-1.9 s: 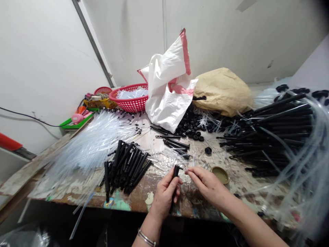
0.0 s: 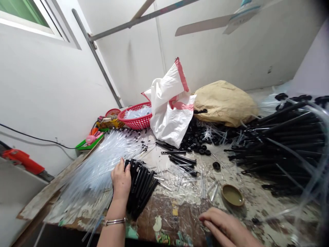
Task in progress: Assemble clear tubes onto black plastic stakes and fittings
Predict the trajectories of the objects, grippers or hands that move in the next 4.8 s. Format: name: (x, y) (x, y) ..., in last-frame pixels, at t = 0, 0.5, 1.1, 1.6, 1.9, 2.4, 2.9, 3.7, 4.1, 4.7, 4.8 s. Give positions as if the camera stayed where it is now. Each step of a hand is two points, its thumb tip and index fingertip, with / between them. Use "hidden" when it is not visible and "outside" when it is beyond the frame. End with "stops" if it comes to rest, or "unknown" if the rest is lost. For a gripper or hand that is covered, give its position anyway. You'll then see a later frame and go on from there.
black plastic stake: (182, 162) (184, 162) (184, 197) (168, 194) (163, 195) (163, 196) (167, 197) (184, 208) (179, 207) (179, 211) (179, 211)
short clear tube: hidden hidden hidden hidden outside (190, 195) (237, 192) (233, 187) (197, 194) (191, 188) (190, 188)
left hand: (128, 164)/(123, 157) (166, 187)/(165, 175) (187, 204)/(182, 183) (170, 188)/(174, 186) (162, 185)/(163, 180) (162, 186)/(164, 181) (169, 187)/(169, 180) (186, 198)/(183, 183) (183, 196)/(181, 185) stops
right hand: (208, 224)/(200, 225) (197, 165)/(191, 166) (184, 180)/(186, 189) (189, 162)/(188, 166) outside (195, 188)/(196, 194) (244, 196)/(240, 195) (239, 189)/(235, 189) (202, 196)/(199, 197) (198, 191)/(195, 191) (198, 191)/(195, 191)

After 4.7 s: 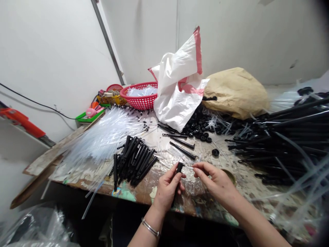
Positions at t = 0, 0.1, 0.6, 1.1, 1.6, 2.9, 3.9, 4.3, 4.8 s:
black plastic stake: (182, 143) (182, 143) (182, 143) (182, 143) (182, 143) (183, 141) (170, 171) (172, 173) (174, 176)
left hand: (181, 174)/(179, 163) (180, 174)/(178, 163) (180, 175)/(179, 164) (181, 176)/(182, 166) (183, 175)/(186, 167) (158, 157)/(158, 146) (171, 163)/(171, 158) (176, 166)/(175, 160) (180, 169)/(175, 159)
right hand: (196, 169)/(193, 170) (196, 170)/(193, 169) (196, 169)/(193, 169) (192, 171)/(190, 178) (190, 170)/(190, 177) (194, 147)/(191, 147) (193, 153)/(191, 157) (236, 170)/(230, 171) (238, 175)/(234, 178)

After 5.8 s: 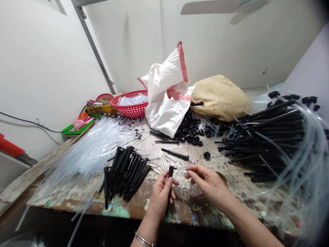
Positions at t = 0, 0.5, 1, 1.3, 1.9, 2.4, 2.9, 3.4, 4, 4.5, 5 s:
black plastic stake: (169, 187) (169, 188) (168, 188) (169, 190) (169, 189) (136, 173) (115, 162) hidden hidden hidden hidden
black plastic stake: (167, 142) (167, 142) (167, 142) (167, 142) (167, 142) (167, 142) (167, 142) (167, 144) (177, 180) (160, 177) (161, 179)
short clear tube: (183, 170) (182, 169) (182, 169) (182, 171) (180, 172) (147, 155) hidden hidden hidden hidden hidden
left hand: (172, 178)/(172, 172) (173, 179)/(170, 169) (173, 179)/(171, 169) (174, 180)/(173, 170) (174, 179)/(177, 172) (140, 167)/(134, 155) (117, 151)/(112, 146) (163, 174)/(165, 165) (176, 185)/(170, 167) (161, 172)/(159, 164) (162, 172)/(159, 163)
right hand: (189, 172)/(186, 171) (189, 171)/(186, 171) (188, 171)/(185, 172) (185, 173)/(181, 175) (181, 173)/(181, 180) (194, 182)/(189, 176) (190, 165)/(188, 169) (172, 146)/(171, 145) (180, 175)/(185, 182) (191, 151)/(187, 151) (210, 159)/(205, 160)

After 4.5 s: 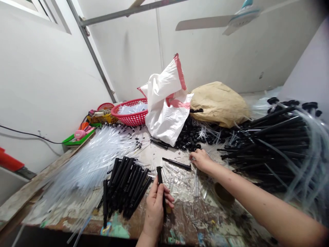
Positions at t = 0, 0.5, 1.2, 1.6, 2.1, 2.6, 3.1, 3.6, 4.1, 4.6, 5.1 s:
black plastic stake: (162, 191) (163, 194) (186, 208) (182, 207) (182, 209) (182, 209) (181, 207) (144, 197) (115, 175) hidden hidden
black plastic stake: (176, 163) (176, 163) (176, 163) (176, 163) (176, 163) (176, 163) (176, 163) (176, 163) (176, 164) (179, 169) (136, 199)
short clear tube: hidden (207, 167) (224, 188) (197, 185) (192, 183) (193, 186) (192, 188) (154, 175) hidden hidden hidden
left hand: (163, 185)/(161, 176) (163, 186)/(160, 174) (188, 196)/(181, 179) (186, 197)/(179, 181) (185, 198)/(181, 183) (185, 197)/(184, 183) (188, 199)/(187, 185) (148, 191)/(141, 176) (119, 163)/(115, 159) (175, 183)/(168, 167) (140, 190)/(137, 182)
right hand: (193, 160)/(189, 160) (213, 170)/(208, 171) (232, 187)/(231, 193) (205, 187)/(199, 186) (200, 186)/(194, 186) (197, 188)/(194, 193) (196, 190)/(195, 197) (199, 197)/(194, 194) (190, 171)/(188, 174) (189, 168)/(190, 174) (160, 190)/(162, 186)

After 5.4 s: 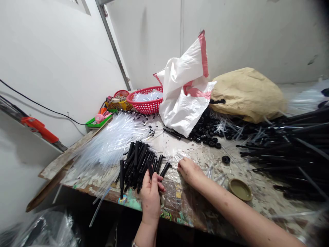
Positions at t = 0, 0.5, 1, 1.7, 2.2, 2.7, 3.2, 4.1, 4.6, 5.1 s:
black plastic stake: (151, 180) (157, 175) (165, 178) (189, 183) (205, 195) (204, 196) (201, 196) (200, 196) (202, 196) (200, 191)
short clear tube: hidden hidden (176, 151) (221, 157) (241, 180) (240, 179) (217, 175) (214, 178) (215, 179) (214, 175)
left hand: (156, 173)/(155, 168) (162, 171)/(162, 168) (169, 173)/(169, 170) (195, 178)/(193, 169) (210, 183)/(206, 172) (210, 185)/(203, 170) (205, 184)/(203, 172) (204, 184)/(203, 173) (208, 186)/(208, 177) (206, 185)/(203, 171)
right hand: (180, 167)/(179, 168) (170, 153)/(170, 155) (177, 151)/(179, 149) (228, 154)/(223, 160) (256, 185)/(245, 183) (248, 181)/(243, 181) (225, 180)/(218, 180) (220, 182)/(214, 184) (219, 181)/(219, 190) (217, 175)/(210, 175)

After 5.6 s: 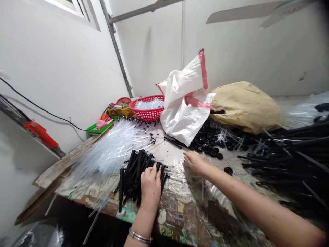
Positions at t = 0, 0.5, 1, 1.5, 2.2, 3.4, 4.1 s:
black plastic stake: (174, 143) (173, 144) (198, 158) (193, 192) (183, 192) (191, 209) (187, 208)
black plastic stake: (176, 141) (175, 141) (200, 154) stops
short clear tube: hidden hidden hidden (199, 164) (216, 172) (203, 182) (199, 182)
left hand: (158, 171)/(158, 164) (173, 185)/(177, 172) (183, 192)/(182, 178) (192, 199)/(192, 185) (183, 187)/(181, 178) (192, 193)/(185, 177) (189, 193)/(186, 177)
right hand: (185, 157)/(183, 157) (178, 150)/(179, 146) (208, 164)/(206, 160) (207, 169)/(204, 176) (223, 173)/(218, 172) (211, 188)/(206, 186) (206, 187)/(201, 184)

